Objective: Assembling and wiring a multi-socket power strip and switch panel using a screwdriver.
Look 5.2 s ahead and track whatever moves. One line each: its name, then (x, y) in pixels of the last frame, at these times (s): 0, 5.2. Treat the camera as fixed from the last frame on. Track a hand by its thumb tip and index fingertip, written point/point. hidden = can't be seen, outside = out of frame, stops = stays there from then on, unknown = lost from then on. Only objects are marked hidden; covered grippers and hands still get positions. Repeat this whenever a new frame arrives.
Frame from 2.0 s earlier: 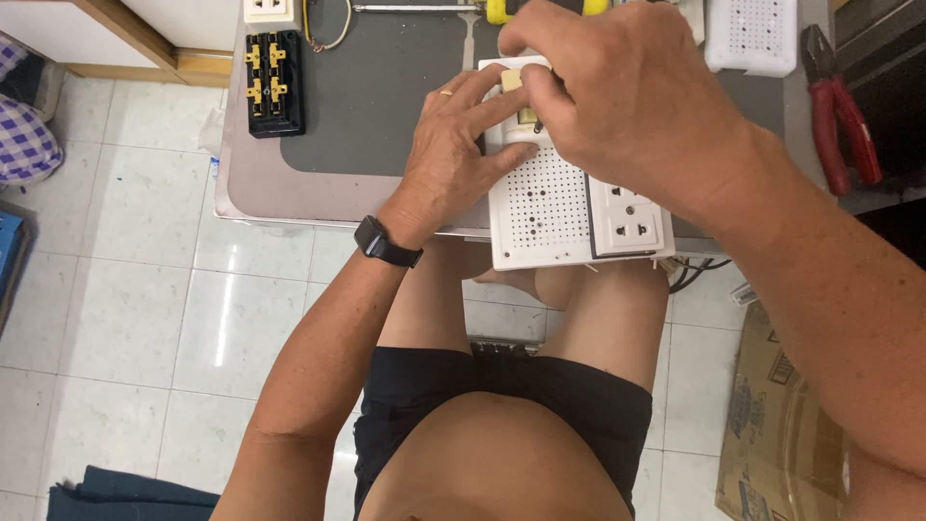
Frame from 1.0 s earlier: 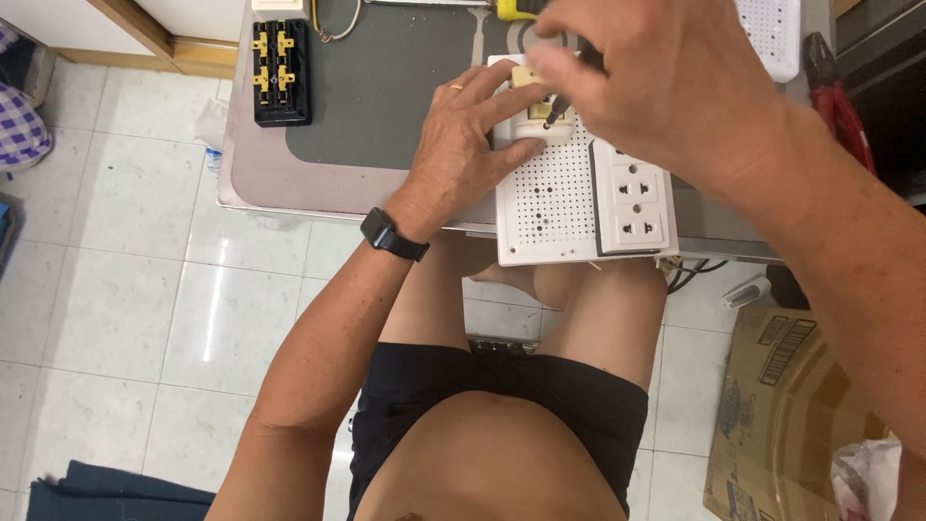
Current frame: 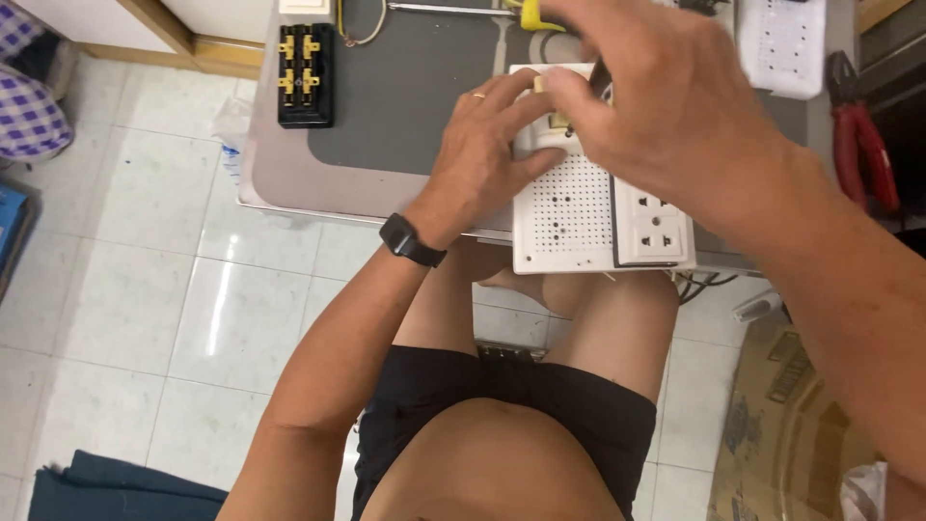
dark screwdriver with blue cap: (599, 78) (593, 111)
right hand: (580, 61)/(559, 20) (598, 45)/(655, 67)

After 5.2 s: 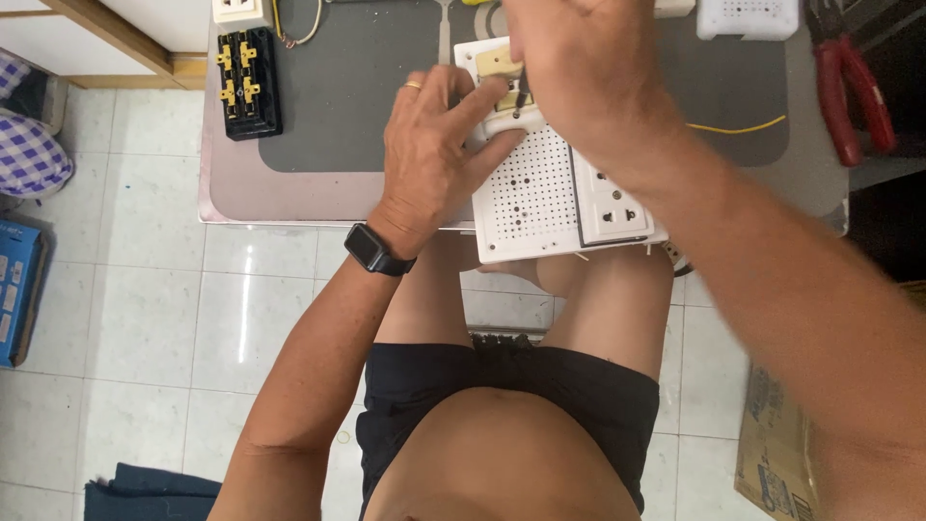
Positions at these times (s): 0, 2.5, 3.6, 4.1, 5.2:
white perforated socket panel: (557, 153) (569, 158) (570, 164) (573, 167) (585, 167)
left hand: (519, 128)/(502, 89) (539, 114)/(493, 45) (548, 130)/(512, 100) (535, 123)/(501, 126) (543, 108)/(527, 93)

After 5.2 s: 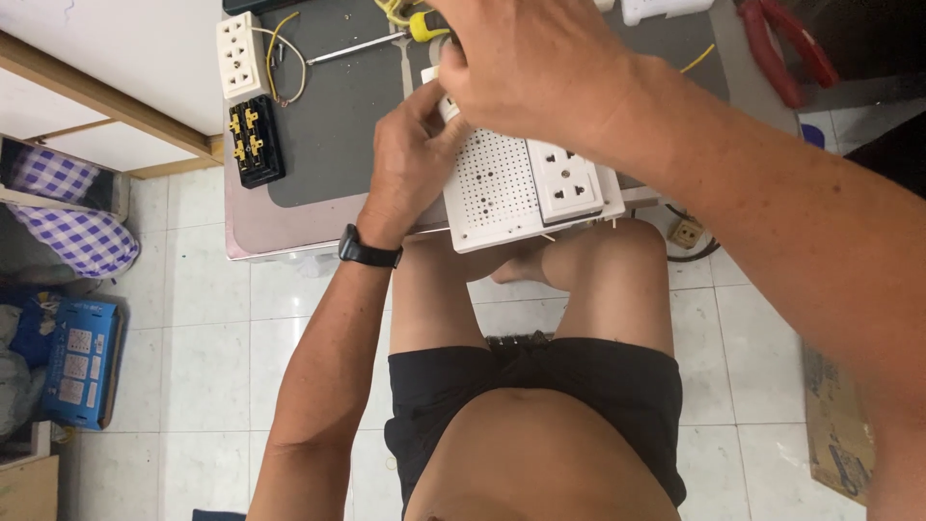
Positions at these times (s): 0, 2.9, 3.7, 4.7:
dark screwdriver with blue cap: hidden (450, 38) (527, 152) (547, 161)
white perforated socket panel: (524, 152) (504, 138) (519, 134) (521, 138)
white rocker switch: (453, 110) (456, 102) (474, 90) hidden
left hand: (479, 110)/(468, 101) (460, 127)/(439, 83) (486, 120)/(469, 62) outside
right hand: (471, 40)/(447, 17) (431, 7)/outside (527, 151)/(522, 156) (556, 158)/(537, 140)

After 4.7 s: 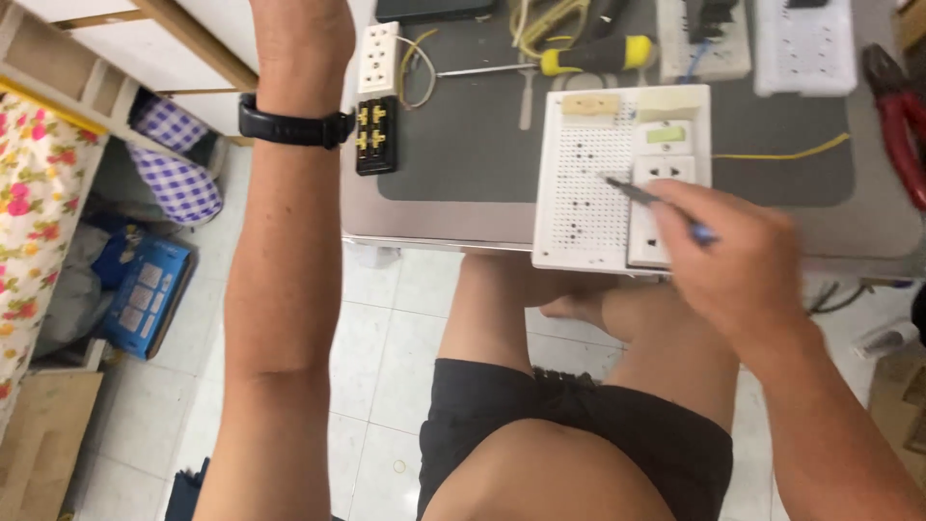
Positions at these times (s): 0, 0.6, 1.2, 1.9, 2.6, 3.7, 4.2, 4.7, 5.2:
dark screwdriver with blue cap: (658, 207) (786, 176) (786, 177) (797, 174) (831, 164) (634, 50) (617, 38) (624, 38) (606, 58)
white rocker switch: hidden outside (418, 48) stops
beige fuse cover: (590, 104) (590, 104) (590, 104) (590, 104) (592, 104) (531, 49) (461, 85) (410, 99) (399, 112)
left hand: outside outside outside/(386, 32) (431, 25)/(419, 38) (612, 112)/(600, 91) (535, 46)/(538, 76) (464, 91)/(457, 93) (416, 110)/(399, 115) (588, 127)/(580, 87)
right hand: (669, 206)/(653, 185) (814, 189)/(799, 173) (808, 191)/(804, 171) (814, 189)/(831, 175) (894, 172)/(882, 179) (634, 13)/outside (611, 15)/outside (617, 20)/(624, 7) (590, 29)/(625, 25)

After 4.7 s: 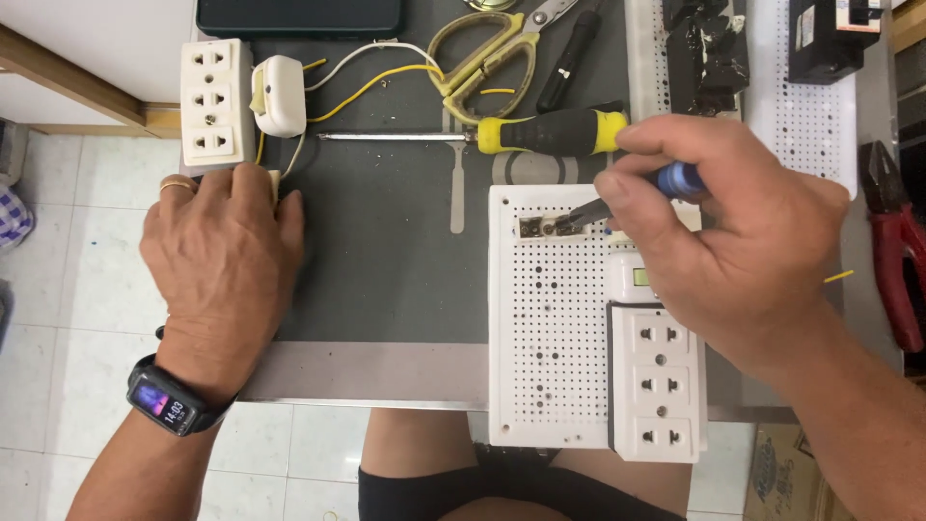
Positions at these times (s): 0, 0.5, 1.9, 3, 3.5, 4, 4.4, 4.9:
dark screwdriver with blue cap: (625, 198) (583, 191) (570, 248) (584, 218) (574, 206) (580, 203) (581, 184) (580, 196)
beige fuse cover: (272, 184) (256, 213) stops
left hand: (285, 197)/(256, 214) (552, 270)/(538, 210) (550, 240)/(546, 210) (554, 242)/(547, 214) (552, 245)/(545, 212) (564, 248)/(551, 217) (571, 250)/(557, 219) (575, 253)/(567, 243)
right hand: (614, 166)/(626, 147) (558, 142)/(616, 153) (586, 172)/(569, 160) (577, 204)/(563, 184) (571, 196)/(547, 157) (584, 185)/(539, 149) (563, 168)/(568, 148) (541, 180)/(524, 162)

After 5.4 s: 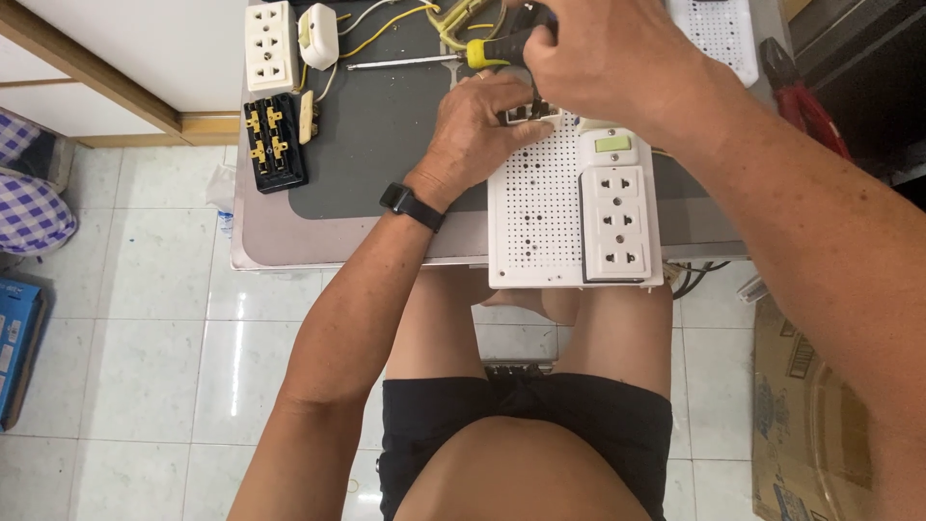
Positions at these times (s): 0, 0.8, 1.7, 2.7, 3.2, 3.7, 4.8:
dark screwdriver with blue cap: (541, 51) (561, 80) (584, 103) (563, 104) hidden hidden (702, 64)
white perforated socket panel: (573, 188) (581, 194) (584, 204) (586, 205) (587, 204) (593, 205) (635, 224)
fuse holder base with metal contacts: (530, 113) (542, 118) (543, 136) (540, 132) (540, 127) (533, 123) (553, 88)
left hand: (553, 127)/(539, 112) (561, 133)/(547, 107) (563, 139)/(555, 118) (565, 139)/(551, 121) (562, 142)/(543, 130) (566, 134)/(568, 117) (575, 98)/(573, 64)
right hand: (550, 35)/(518, 2) (628, 37)/(600, 51) (595, 99)/(564, 62) (575, 71)/(538, 45) (609, 42)/(598, 67) (585, 85)/(554, 47) (711, 49)/(693, 15)

